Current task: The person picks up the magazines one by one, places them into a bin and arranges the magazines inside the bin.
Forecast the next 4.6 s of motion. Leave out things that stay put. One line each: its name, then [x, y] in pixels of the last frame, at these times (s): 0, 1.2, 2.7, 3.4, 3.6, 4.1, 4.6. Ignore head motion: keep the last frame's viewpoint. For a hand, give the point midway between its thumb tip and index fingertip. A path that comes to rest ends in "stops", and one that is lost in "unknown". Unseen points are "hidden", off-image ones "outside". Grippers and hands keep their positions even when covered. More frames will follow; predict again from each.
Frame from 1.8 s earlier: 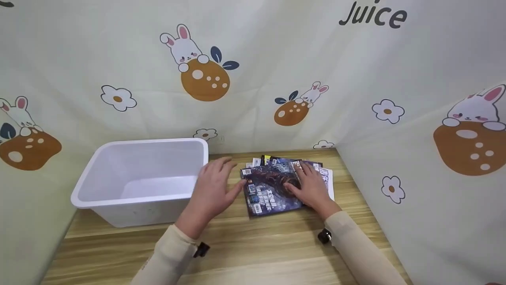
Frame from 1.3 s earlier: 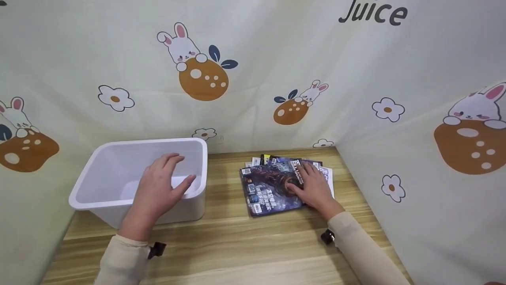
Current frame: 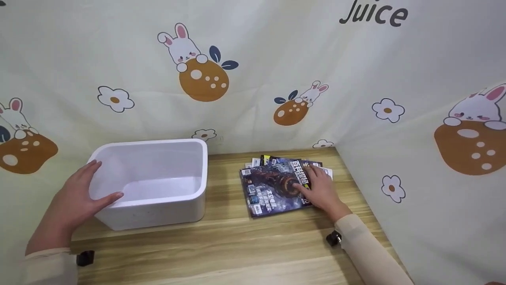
dark sci-fi cover magazine: [275, 187] [276, 187] [275, 185] [276, 178] [273, 172] [267, 160] [254, 153]
right hand: [296, 177] [293, 180] [292, 177] [295, 170] [294, 165] [291, 155] [283, 147]

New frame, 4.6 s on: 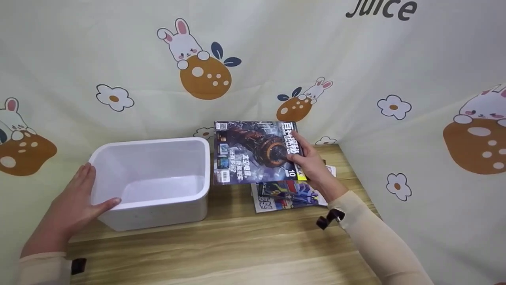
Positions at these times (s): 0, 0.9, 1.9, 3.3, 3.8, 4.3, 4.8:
dark sci-fi cover magazine: [258, 152] [216, 149] [182, 157] [152, 164] [149, 166] [154, 177] [163, 190]
right hand: [287, 145] [250, 140] [213, 144] [180, 150] [175, 154] [170, 155] [182, 158]

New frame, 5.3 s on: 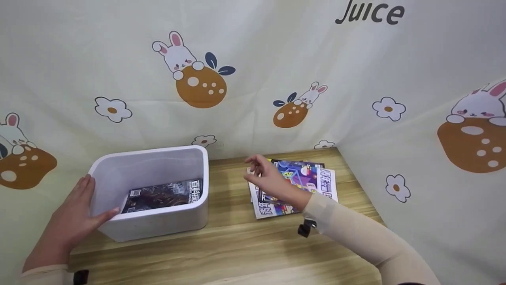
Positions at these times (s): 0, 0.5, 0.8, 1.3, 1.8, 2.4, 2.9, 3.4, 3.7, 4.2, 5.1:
colorful purple cartoon magazine: [304, 182] [304, 182] [304, 182] [304, 182] [304, 185] [305, 186] [304, 185] [304, 184] [304, 184] [302, 182] [290, 175]
right hand: [240, 172] [289, 177] [307, 176] [321, 178] [324, 181] [319, 185] [318, 186] [317, 185] [319, 181] [321, 178] [311, 173]

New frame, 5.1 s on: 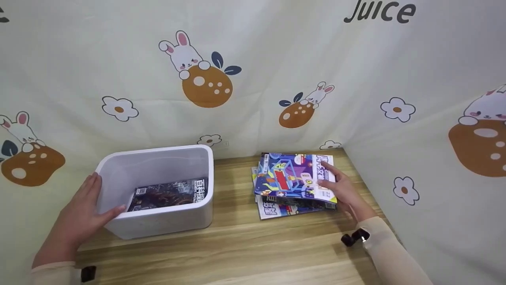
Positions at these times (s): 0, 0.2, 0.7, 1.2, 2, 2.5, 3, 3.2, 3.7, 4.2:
colorful purple cartoon magazine: [296, 176] [293, 174] [286, 169] [274, 160] [243, 155] [222, 156] [200, 161] [195, 163] [181, 167] [169, 173]
right hand: [317, 174] [314, 172] [308, 165] [299, 155] [269, 146] [248, 144] [226, 148] [219, 149] [204, 152] [190, 157]

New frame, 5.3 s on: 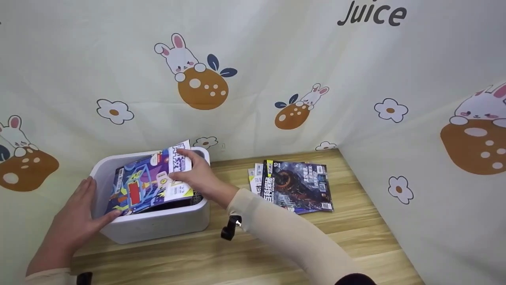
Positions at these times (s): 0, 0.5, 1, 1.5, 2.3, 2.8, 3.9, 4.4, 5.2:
colorful purple cartoon magazine: [152, 180] [158, 189] [164, 200] stops
right hand: [169, 166] [163, 163] [169, 165] [211, 182] [292, 179] [317, 177] [312, 185] [311, 186] [312, 181]

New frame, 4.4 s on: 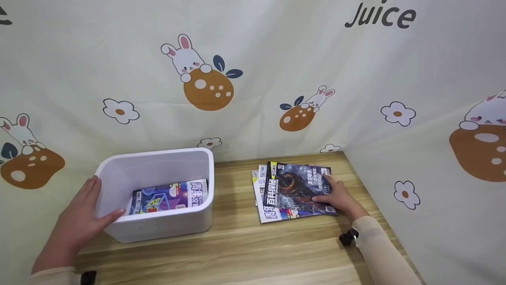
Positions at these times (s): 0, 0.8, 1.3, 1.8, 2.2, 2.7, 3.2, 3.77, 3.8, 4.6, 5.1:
dark sci-fi cover magazine: [300, 188] [300, 186] [297, 183] [293, 176] [287, 175] [278, 172] [265, 167] [240, 164] [238, 163] [203, 161] [188, 168]
right hand: [315, 189] [316, 184] [318, 179] [314, 176] [308, 173] [301, 169] [288, 163] [266, 156] [265, 155] [232, 150] [215, 154]

